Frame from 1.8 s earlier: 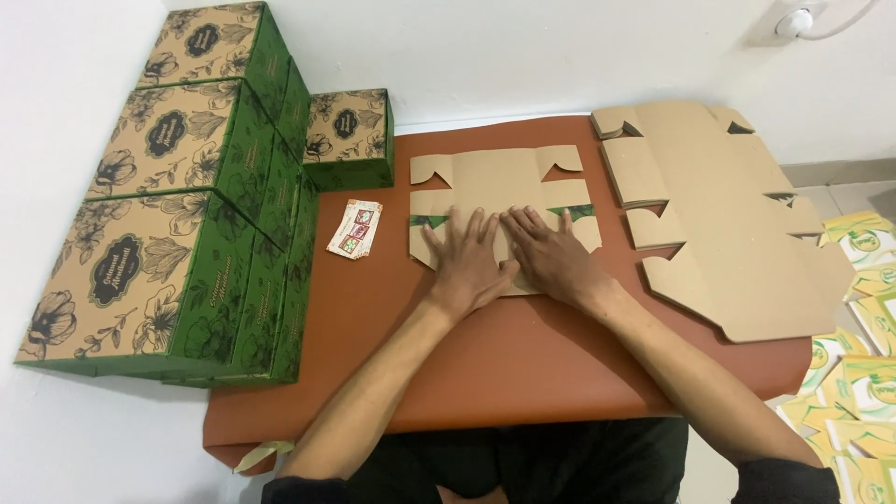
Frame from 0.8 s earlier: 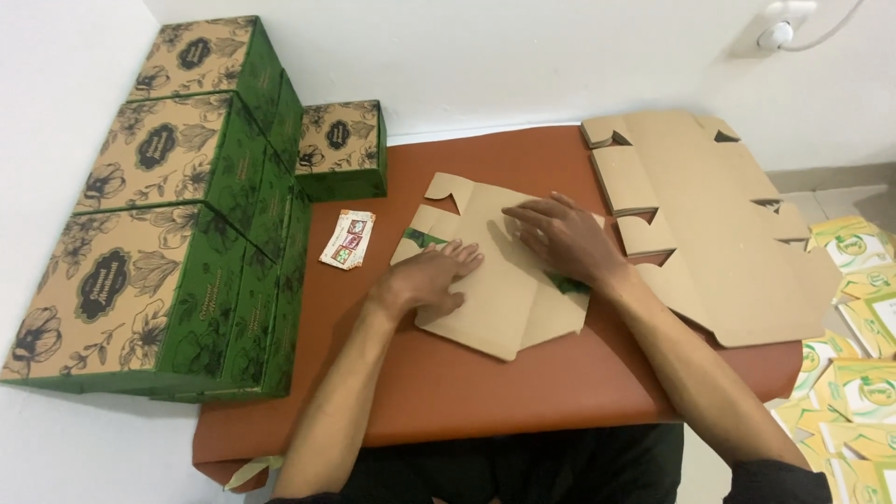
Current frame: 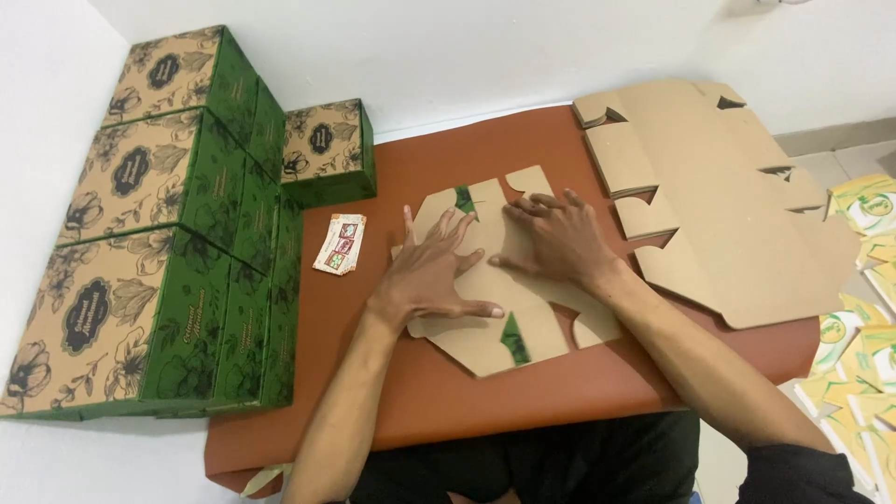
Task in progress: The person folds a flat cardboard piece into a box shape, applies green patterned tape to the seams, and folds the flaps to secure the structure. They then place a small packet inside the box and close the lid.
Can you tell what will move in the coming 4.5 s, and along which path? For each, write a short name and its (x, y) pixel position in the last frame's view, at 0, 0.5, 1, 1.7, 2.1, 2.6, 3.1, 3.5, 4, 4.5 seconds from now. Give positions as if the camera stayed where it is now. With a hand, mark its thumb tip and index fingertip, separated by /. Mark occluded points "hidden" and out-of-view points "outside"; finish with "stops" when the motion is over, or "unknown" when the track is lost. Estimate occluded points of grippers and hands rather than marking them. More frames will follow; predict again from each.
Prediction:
foldable kraft and green cardboard box: (501, 277) (486, 272) (483, 243) (480, 218) (481, 217) (480, 207) (479, 210) stops
left hand: (501, 317)/(486, 257) (466, 267)/(490, 240) (453, 219)/(489, 194) (440, 215)/(433, 202) (427, 227)/(392, 206) (424, 221)/(387, 200) (424, 223)/(390, 201) (420, 216)/(392, 200) (441, 214)/(438, 203) (456, 239)/(458, 224)
right hand: (491, 262)/(505, 212) (526, 241)/(550, 244) (500, 278)/(521, 250) (493, 243)/(497, 202) (489, 237)/(494, 199) (485, 225)/(492, 189) (489, 226)/(490, 190) (498, 230)/(498, 199) (502, 249)/(506, 216) (509, 341)/(480, 268)

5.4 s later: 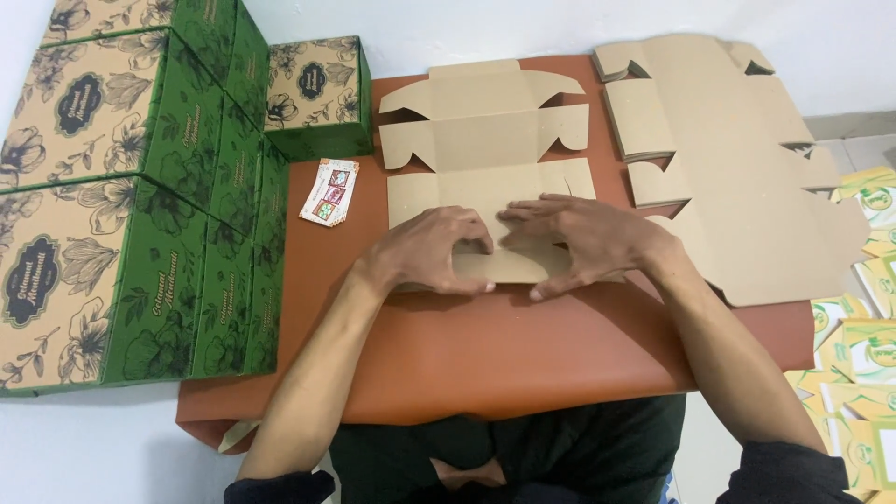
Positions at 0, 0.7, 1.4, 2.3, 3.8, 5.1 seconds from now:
left hand: (490, 293)/(487, 257) (474, 215)/(473, 209) (474, 222)/(489, 191) (497, 241)/(489, 189) (490, 261)/(492, 238) (494, 261)/(499, 248)
right hand: (530, 308)/(504, 238) (552, 210)/(562, 198) (534, 210)/(529, 179) (506, 251)/(532, 218) (605, 251)/(558, 219) (550, 264)/(538, 244)

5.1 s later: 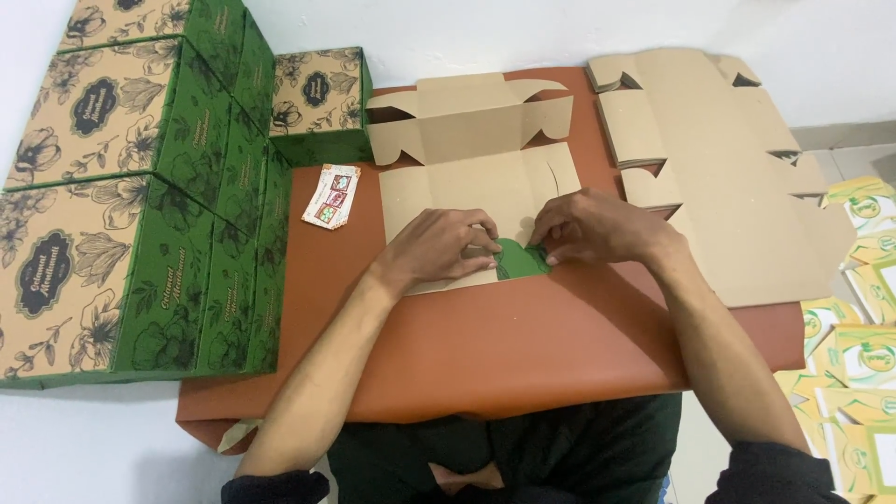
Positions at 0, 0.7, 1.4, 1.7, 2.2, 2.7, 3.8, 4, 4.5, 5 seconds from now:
left hand: (492, 263)/(496, 251) (439, 199)/(419, 237) (450, 274)/(453, 245) (442, 276)/(450, 247) (434, 257)/(433, 231) (431, 257)/(433, 236) (446, 260)/(439, 260) (457, 275)/(456, 233) (456, 296)/(473, 236) (474, 279)/(478, 239)
right hand: (546, 266)/(534, 247) (477, 257)/(466, 250) (480, 253)/(476, 249) (476, 268)/(488, 259) (481, 266)/(448, 276) (480, 265)/(446, 283) (548, 226)/(551, 220) (548, 195)/(554, 160) (548, 168)/(542, 149) (559, 149)/(559, 135)

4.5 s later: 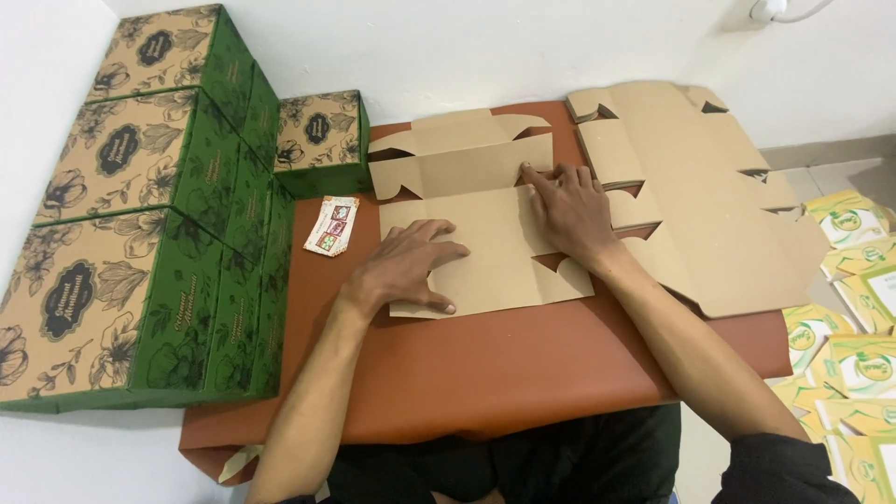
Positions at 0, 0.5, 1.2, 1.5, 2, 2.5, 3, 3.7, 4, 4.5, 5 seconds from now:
left hand: (450, 315)/(465, 258) (467, 297)/(470, 260) (473, 264)/(480, 235) (473, 268)/(480, 238) (475, 275)/(479, 238) (474, 280)/(479, 237) (474, 281)/(482, 236) (387, 216)/(395, 213) (394, 192)/(400, 194) (447, 250)/(452, 223) (441, 265)/(446, 221)
right hand: (533, 192)/(526, 174) (541, 174)/(541, 161) (508, 234)/(504, 204) (512, 237)/(510, 201) (524, 245)/(522, 214) (520, 252)/(517, 216) (503, 231)/(504, 211) (487, 243)/(480, 218) (489, 243)/(481, 218) (487, 242)/(475, 202) (471, 253)/(471, 224)

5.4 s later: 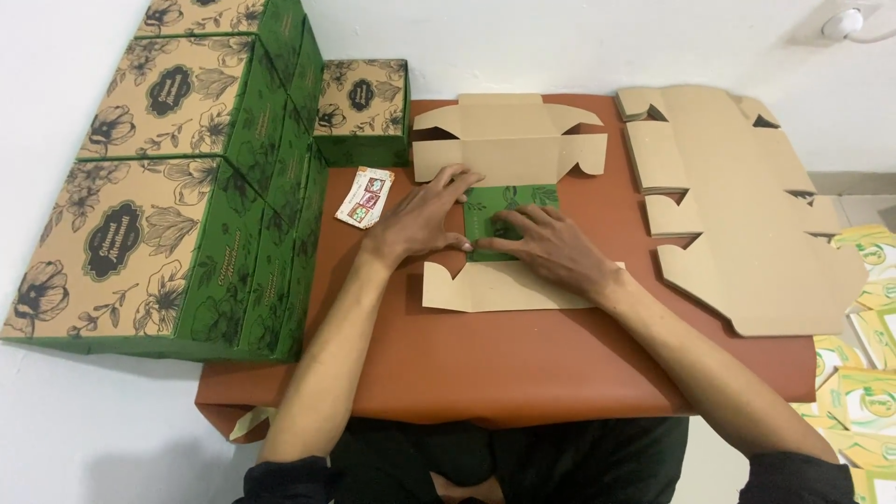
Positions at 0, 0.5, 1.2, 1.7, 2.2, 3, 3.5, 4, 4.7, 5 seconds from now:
foldable kraft and green cardboard box: (511, 204) (514, 204) (518, 204) (518, 203) (520, 204) (567, 166) (563, 179) (582, 190) (592, 184) (594, 182)
left hand: (467, 254)/(482, 181) (469, 231)/(472, 197) (498, 216)/(481, 183) (479, 237)/(475, 153) (451, 229)/(474, 198) (474, 212)/(489, 182) (502, 242)/(504, 227) (442, 233)/(495, 206) (503, 232)/(504, 217) (515, 218)/(513, 210)
right hand: (516, 237)/(479, 244) (509, 246)/(472, 252) (568, 189)/(550, 178) (580, 179)/(607, 130) (634, 138)/(619, 132) (665, 165)/(701, 129) (606, 242)/(579, 198) (561, 218)/(555, 206) (555, 214)/(550, 213) (549, 217)/(544, 206)

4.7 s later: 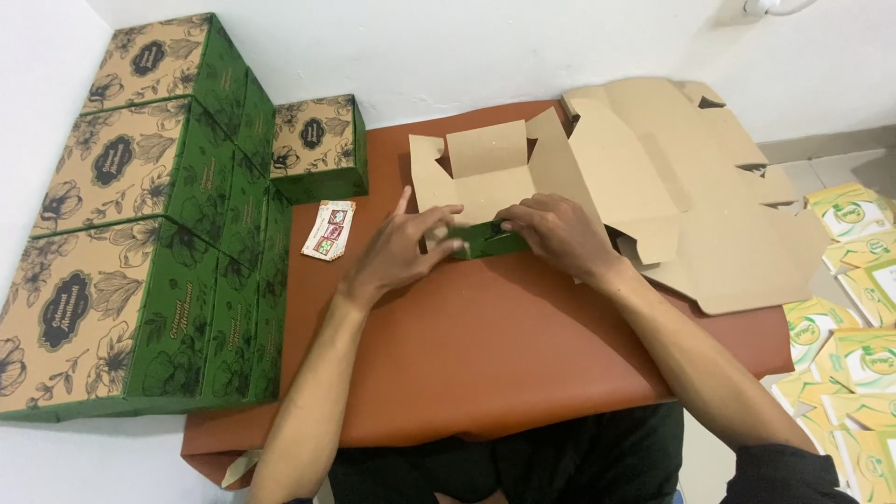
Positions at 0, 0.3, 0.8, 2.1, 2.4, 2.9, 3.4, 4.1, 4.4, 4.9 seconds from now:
foldable kraft and green cardboard box: (536, 189) (537, 187) (536, 187) (529, 187) (530, 188) (517, 191) (508, 183) (497, 179) stops
left hand: (457, 248)/(456, 233) (466, 233)/(464, 224) (468, 232)/(473, 217) (488, 235)/(484, 225) (491, 238)/(487, 226) (455, 236)/(450, 226) (471, 239)/(471, 228) stops
right hand: (507, 223)/(503, 223) (501, 227)/(495, 217) (503, 224)/(495, 219) (505, 234)/(494, 198) (505, 230)/(495, 199) (576, 214)/(533, 202) (531, 220)/(527, 202) (501, 234)/(503, 226) (497, 233)/(502, 224) (491, 228)/(493, 229)

